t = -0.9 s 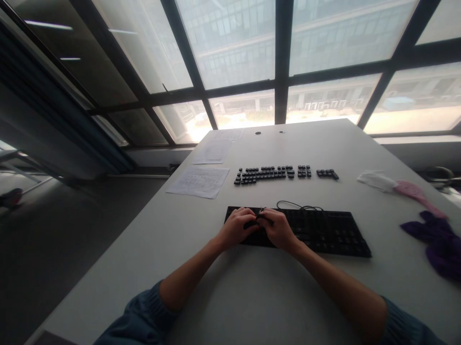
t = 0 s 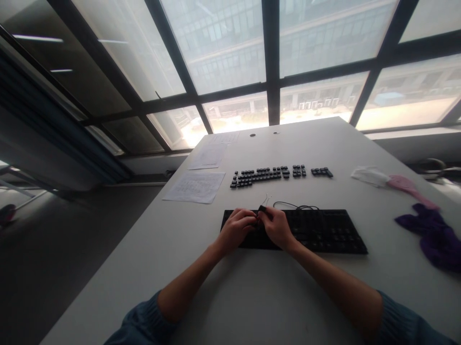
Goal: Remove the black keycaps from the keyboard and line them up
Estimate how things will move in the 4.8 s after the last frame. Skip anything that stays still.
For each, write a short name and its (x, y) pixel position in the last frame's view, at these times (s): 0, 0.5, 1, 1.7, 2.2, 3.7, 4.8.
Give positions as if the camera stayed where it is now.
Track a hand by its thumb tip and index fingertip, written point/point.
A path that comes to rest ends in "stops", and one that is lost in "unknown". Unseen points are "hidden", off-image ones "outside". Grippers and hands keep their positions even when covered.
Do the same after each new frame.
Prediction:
wire keycap puller with black handle: (263, 209) (262, 209) (261, 209) (265, 205) (257, 218) (270, 206) (269, 206)
black keycap: (257, 218) (252, 180) (251, 182) hidden hidden hidden hidden
black keycap: hidden hidden hidden hidden hidden (256, 210) (257, 180)
left hand: (254, 226)/(257, 223) (254, 182)/(255, 179) (255, 184)/(255, 182) (251, 206)/(251, 208) (252, 213)/(253, 215) (255, 211)/(255, 207) (259, 184)/(260, 183)
right hand: (260, 212)/(260, 220) (260, 213)/(261, 221) (259, 213)/(262, 222) (262, 210)/(262, 217) (258, 223)/(261, 231) (267, 209)/(266, 216) (266, 210)/(264, 216)

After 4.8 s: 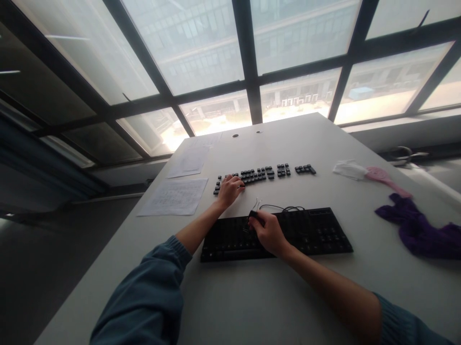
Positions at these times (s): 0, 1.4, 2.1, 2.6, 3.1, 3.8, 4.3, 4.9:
wire keycap puller with black handle: (254, 214) (247, 228) (256, 224) (258, 218) (259, 215) (258, 215) (263, 211) (252, 227)
black keycap: hidden hidden hidden (252, 230) (242, 187) stops
left hand: (244, 188)/(244, 187) (240, 227)/(243, 231) (251, 238)/(253, 235) (253, 239)/(254, 234) (246, 189)/(245, 187) (247, 187)/(247, 186) (238, 183)/(238, 184) (245, 225)/(249, 226)
right hand: (251, 219)/(250, 225) (249, 234)/(253, 243) (255, 228)/(256, 236) (255, 224)/(257, 231) (257, 220)/(258, 228) (257, 221)/(257, 228) (260, 215)/(258, 223) (254, 233)/(256, 241)

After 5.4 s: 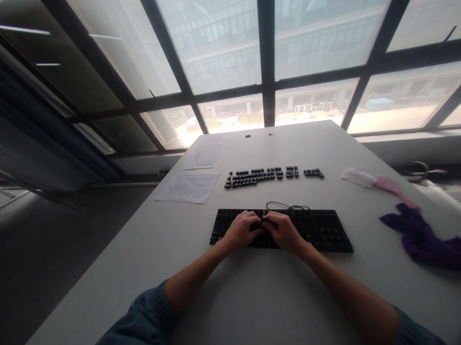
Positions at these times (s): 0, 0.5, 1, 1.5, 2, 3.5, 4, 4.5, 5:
wire keycap puller with black handle: (263, 218) (268, 213) (273, 207) (271, 207) (271, 207) (272, 216) (277, 209) stops
black keycap: hidden hidden (260, 215) (261, 180) (257, 181) hidden hidden hidden hidden
black keycap: hidden hidden hidden hidden hidden hidden (271, 221) (263, 182) (263, 178)
left hand: (263, 231)/(262, 228) (263, 228)/(263, 224) (259, 219)/(259, 214) (262, 183)/(262, 181) (260, 184)/(260, 182) (270, 229)/(270, 226) (270, 229)/(273, 224) (264, 186)/(264, 183) (264, 182)/(264, 180)
right hand: (264, 222)/(263, 229) (266, 219)/(268, 226) (269, 211)/(269, 218) (270, 212)/(271, 220) (269, 211)/(270, 219) (271, 220)/(270, 225) (275, 213)/(275, 220) stops

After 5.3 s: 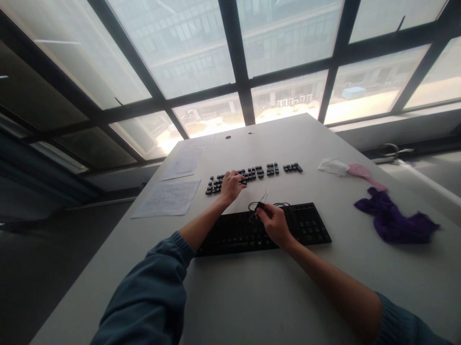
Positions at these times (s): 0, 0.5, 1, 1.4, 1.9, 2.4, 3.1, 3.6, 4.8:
wire keycap puller with black handle: (260, 205) (261, 205) (261, 206) (261, 206) (262, 205) (254, 215) (254, 223) (256, 216) (263, 207)
black keycap: hidden hidden hidden hidden hidden hidden hidden (252, 223) (248, 177)
left hand: (245, 185)/(245, 181) (240, 213)/(242, 212) (245, 184)/(246, 180) (245, 185)/(246, 182) (231, 186)/(235, 184) (238, 223)/(245, 222) (257, 234)/(256, 232) (254, 230)/(253, 220) (249, 180)/(249, 180)
right hand: (258, 209)/(257, 215) (260, 209)/(258, 214) (260, 210)/(258, 216) (259, 209)/(258, 216) (260, 209)/(259, 215) (254, 220)/(257, 227) (256, 226)/(255, 231) (257, 221)/(258, 228) (262, 211)/(262, 217)

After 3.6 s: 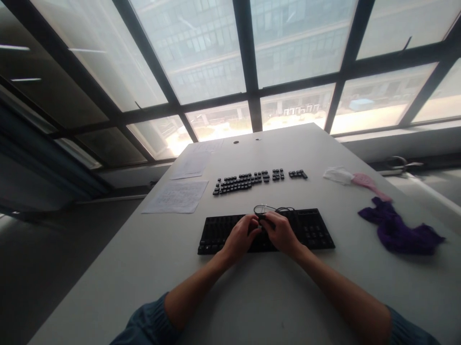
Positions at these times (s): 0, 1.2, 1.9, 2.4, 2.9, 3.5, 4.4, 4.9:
wire keycap puller with black handle: (262, 217) (269, 208) (275, 204) (265, 218) (266, 222) (273, 213) (275, 210) (284, 203)
black keycap: (258, 223) (255, 180) hidden hidden hidden hidden hidden hidden
black keycap: hidden hidden hidden hidden hidden (266, 225) (257, 181) hidden
left hand: (259, 230)/(259, 220) (256, 183)/(256, 183) (250, 202)/(252, 202) (257, 221)/(261, 221) (268, 234)/(267, 232) (267, 232)/(270, 229) (258, 184)/(257, 181) (249, 182)/(249, 182)
right hand: (263, 221)/(263, 227) (268, 212)/(267, 218) (272, 208)/(270, 213) (266, 223)/(267, 230) (268, 225)/(267, 231) (272, 217)/(272, 224) (274, 214)/(273, 220) (281, 207)/(279, 213)

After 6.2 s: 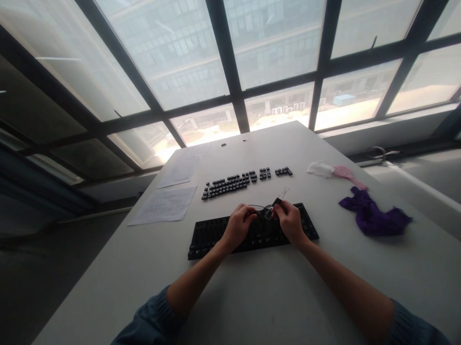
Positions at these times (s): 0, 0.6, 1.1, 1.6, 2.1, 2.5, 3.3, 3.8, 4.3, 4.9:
wire keycap puller with black handle: (278, 202) (274, 202) (274, 201) (286, 200) (293, 203) (302, 198) (292, 212) (294, 207) (285, 215) (279, 221)
wide black keycap: (254, 215) (253, 180) stops
left hand: (255, 213)/(257, 211) (254, 182)/(254, 180) (251, 181)/(252, 178) (266, 222)/(270, 222) (282, 235)/(282, 228) (284, 235)/(283, 228) (292, 228)/(288, 221) (275, 225)/(277, 226) (273, 223)/(277, 223) (270, 222)/(276, 222)
right hand: (274, 203)/(274, 210) (272, 204)/(271, 211) (271, 205)/(271, 212) (283, 202)/(284, 208) (291, 207)/(291, 213) (300, 201)/(298, 206) (293, 214)/(292, 220) (293, 210)/(294, 216) (285, 219)/(286, 224) (280, 224)/(279, 231)

